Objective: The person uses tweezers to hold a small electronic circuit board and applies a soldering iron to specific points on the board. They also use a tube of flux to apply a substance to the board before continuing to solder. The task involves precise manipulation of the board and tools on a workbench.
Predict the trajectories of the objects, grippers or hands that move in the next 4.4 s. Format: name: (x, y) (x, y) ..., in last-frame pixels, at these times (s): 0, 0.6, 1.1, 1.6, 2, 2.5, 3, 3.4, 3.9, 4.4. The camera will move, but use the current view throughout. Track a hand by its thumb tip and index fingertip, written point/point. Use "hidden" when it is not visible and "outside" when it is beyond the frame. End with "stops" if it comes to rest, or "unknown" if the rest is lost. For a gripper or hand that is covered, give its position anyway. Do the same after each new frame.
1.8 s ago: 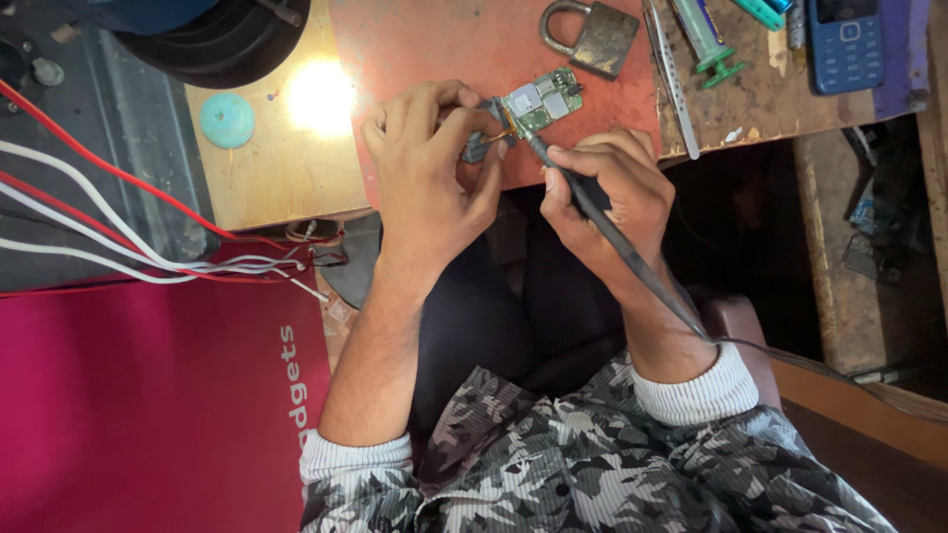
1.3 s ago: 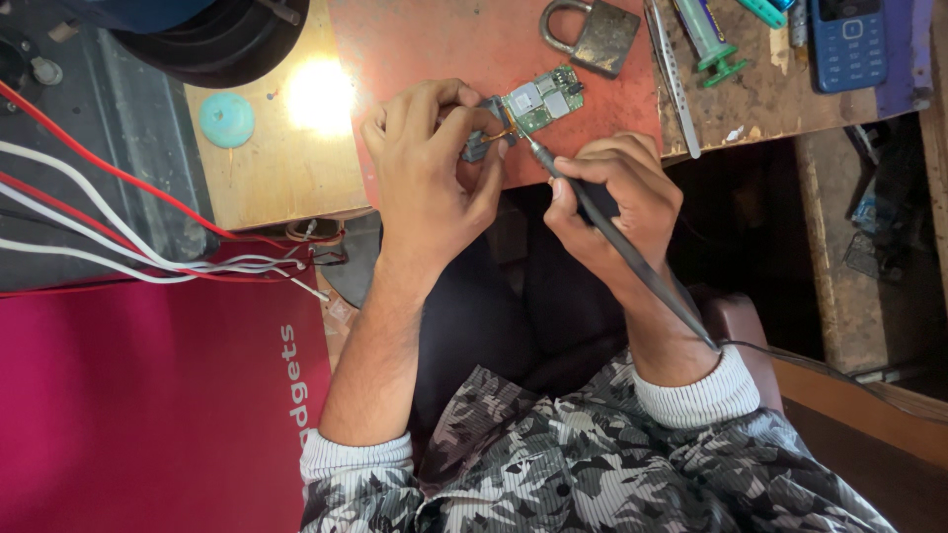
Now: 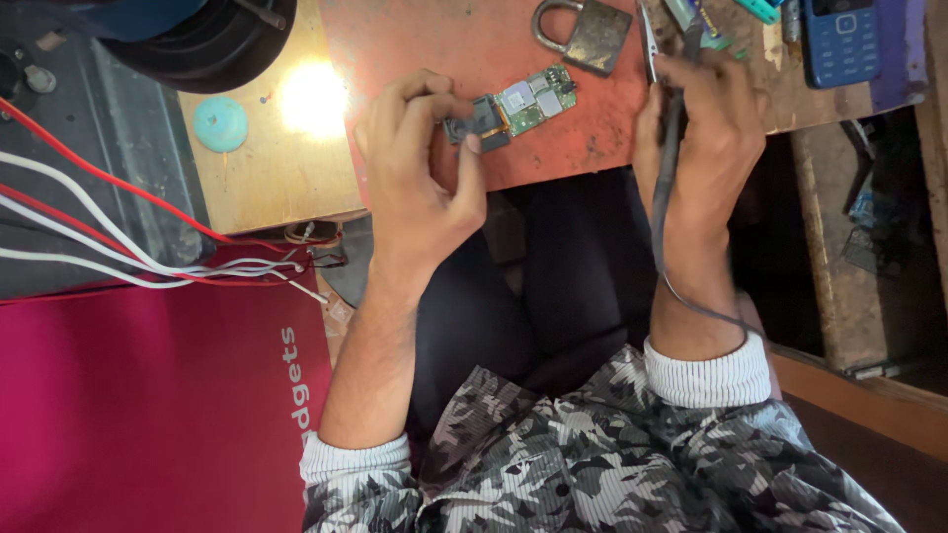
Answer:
black soldering iron: (674, 126) (716, 125) (641, 168) (681, 140) (666, 169) (666, 180) (654, 185) (644, 185) (640, 190) (653, 186)
metal tweezers: (649, 44) (694, 44) (550, 134) (417, 103) (407, 103) (408, 101) (401, 106) stops
left hand: (468, 142)/(461, 113) (507, 134)/(492, 117) (555, 180)/(560, 148) (415, 104)/(402, 89) (402, 97)/(384, 81) (411, 96)/(386, 76) (398, 95)/(385, 93) stops
right hand: (659, 97)/(662, 65) (688, 79)/(716, 49) (568, 139)/(601, 97) (626, 81)/(619, 67) (600, 125)/(595, 100) (598, 137)/(594, 110) (583, 150)/(583, 130) (574, 152)/(572, 130) (570, 154)/(567, 132) (578, 148)/(578, 131)

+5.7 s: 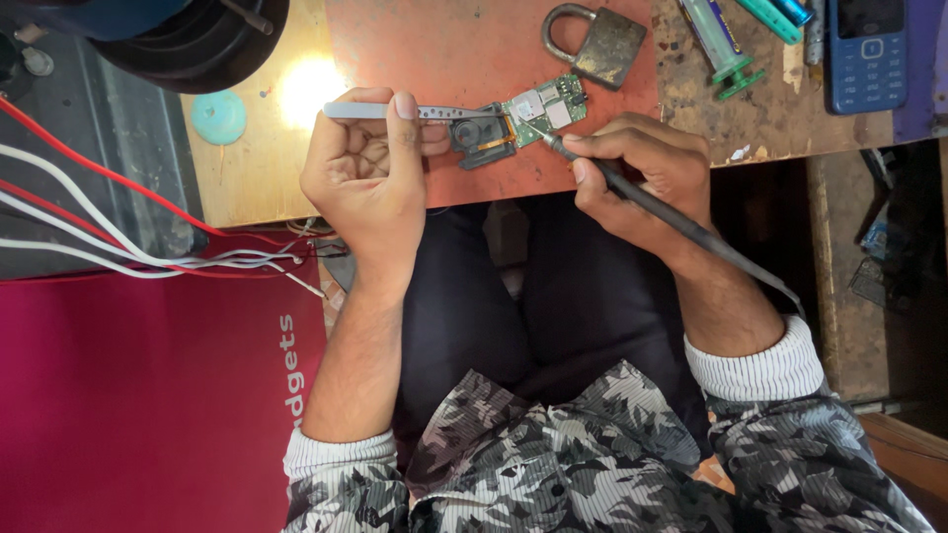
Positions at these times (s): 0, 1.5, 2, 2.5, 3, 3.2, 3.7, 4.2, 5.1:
metal tweezers: (409, 111) (429, 114) (422, 95) (416, 91) (408, 90) (408, 96) stops
left hand: (401, 101)/(394, 100) (449, 107)/(417, 97) (441, 94)/(409, 78) (434, 88)/(410, 74) (426, 87)/(402, 74) (426, 93)/(403, 79) stops

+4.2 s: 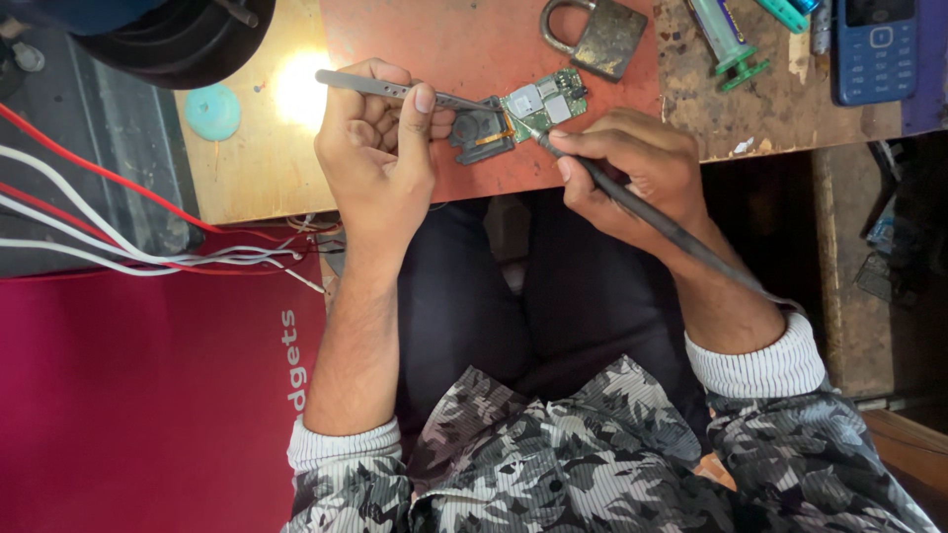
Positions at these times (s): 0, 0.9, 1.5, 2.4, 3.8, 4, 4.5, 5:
black soldering iron: (628, 198) (628, 200) (580, 233) stops
right hand: (563, 159)/(560, 137) (560, 159)/(563, 137) (545, 179)/(546, 157) (543, 176)/(548, 151) (545, 175)/(546, 150) (544, 175)/(546, 150) (546, 177)/(548, 155) (549, 178)/(550, 158)

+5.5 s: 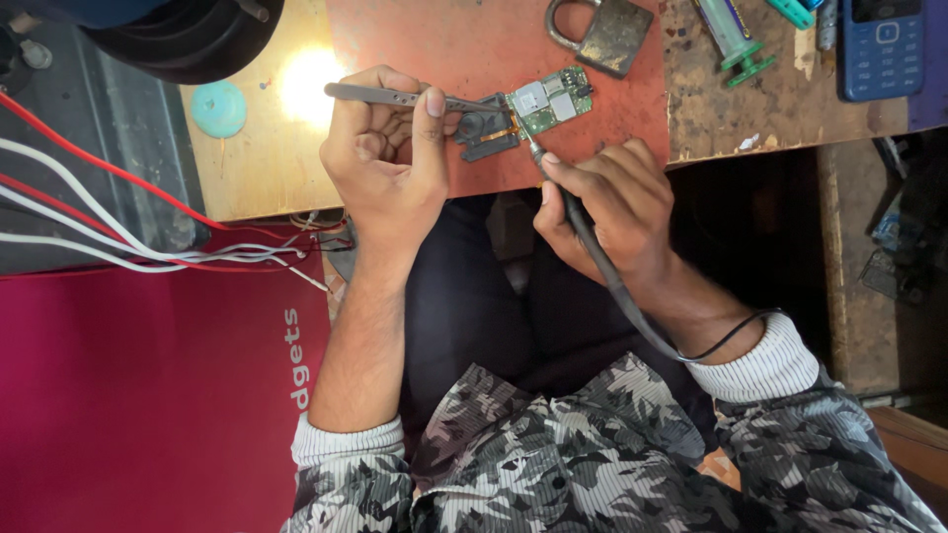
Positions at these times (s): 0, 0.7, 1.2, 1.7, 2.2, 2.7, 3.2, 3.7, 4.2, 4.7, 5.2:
metal tweezers: (416, 99) (416, 101) (415, 100) (415, 99) (415, 98) (415, 99) (415, 98) (417, 100) (417, 102) (413, 101) (395, 96)
left hand: (435, 95)/(410, 81) (435, 95)/(412, 81) (434, 94)/(411, 82) (435, 94)/(413, 81) (434, 95)/(412, 82) (434, 95)/(411, 82) (434, 95)/(412, 82) (435, 95)/(413, 82) (436, 97)/(413, 83) (431, 96)/(409, 83) (410, 89)/(385, 75)

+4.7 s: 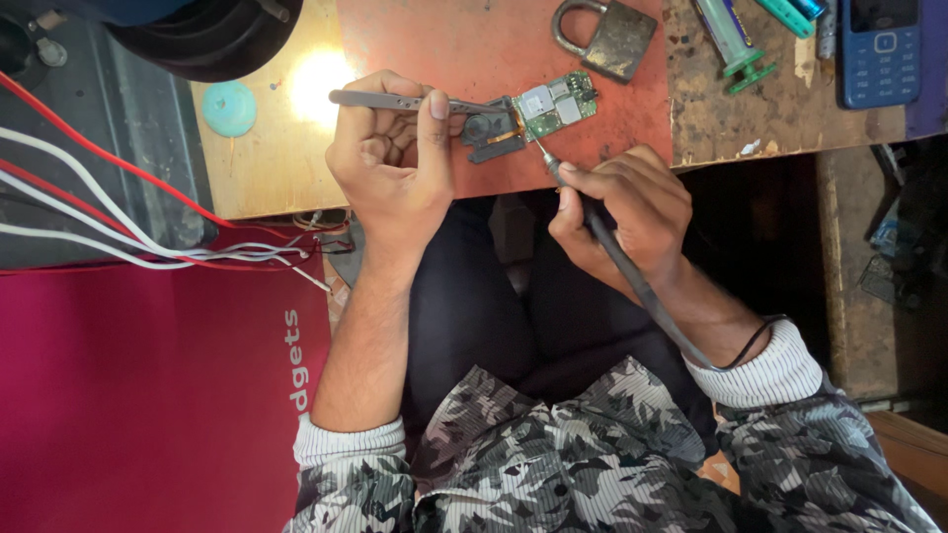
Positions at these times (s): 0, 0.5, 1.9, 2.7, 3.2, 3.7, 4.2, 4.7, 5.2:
black soldering iron: (606, 240) (600, 230) (596, 226) (603, 228) (609, 236) (610, 243) (637, 232) (645, 200) (642, 206)
metal tweezers: (421, 104) (403, 98) (399, 96) (401, 97) (399, 97) (409, 98) (417, 97) (396, 105) (445, 129)
left hand: (439, 99)/(417, 86) (418, 91)/(394, 78) (413, 89)/(388, 76) (415, 90)/(390, 77) (414, 89)/(390, 77) (425, 90)/(403, 79) (436, 93)/(413, 77) (422, 101)/(399, 88) (468, 124)/(447, 114)
right hand: (563, 183)/(568, 170) (560, 180)/(559, 158) (556, 181)/(555, 150) (558, 179)/(559, 153) (565, 184)/(567, 164) (568, 186)/(568, 171) (596, 173)/(599, 146) (615, 146)/(601, 121) (605, 151)/(594, 127)

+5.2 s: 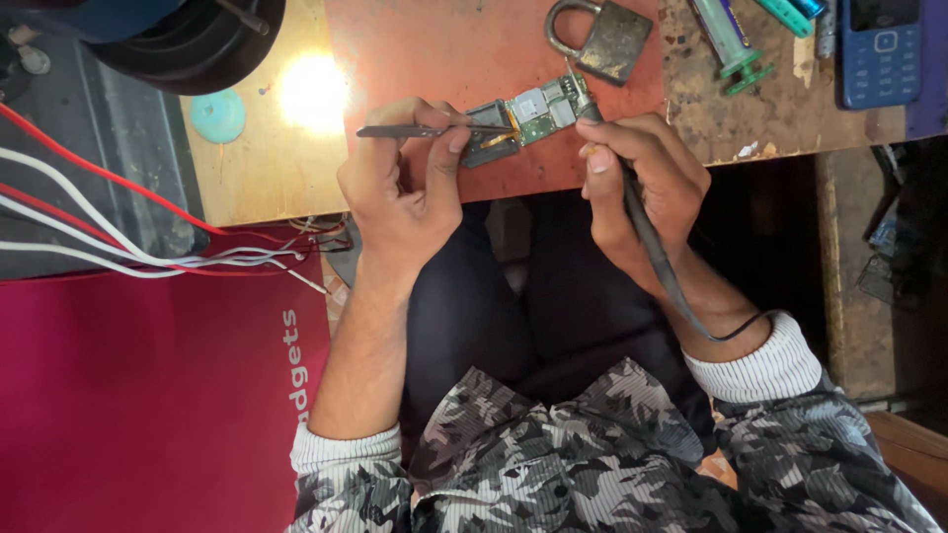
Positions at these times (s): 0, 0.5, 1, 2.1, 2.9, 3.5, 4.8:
black soldering iron: (633, 204) (627, 209) (647, 227) (650, 223) (591, 168) (627, 154) (628, 160)
metal tweezers: (434, 130) (435, 130) (436, 132) (442, 137) (437, 149) (443, 150) (459, 182)
left hand: (457, 125)/(435, 115) (458, 124)/(438, 115) (461, 126)/(440, 116) (462, 133)/(444, 123) (462, 144)/(440, 132) (460, 146)/(448, 140) (476, 166)/(465, 166)
right hand: (594, 149)/(583, 126) (584, 166)/(588, 128) (581, 178)/(585, 160) (581, 175)/(585, 155) (547, 144)/(539, 109) (581, 130)/(579, 96) (581, 142)/(575, 104)

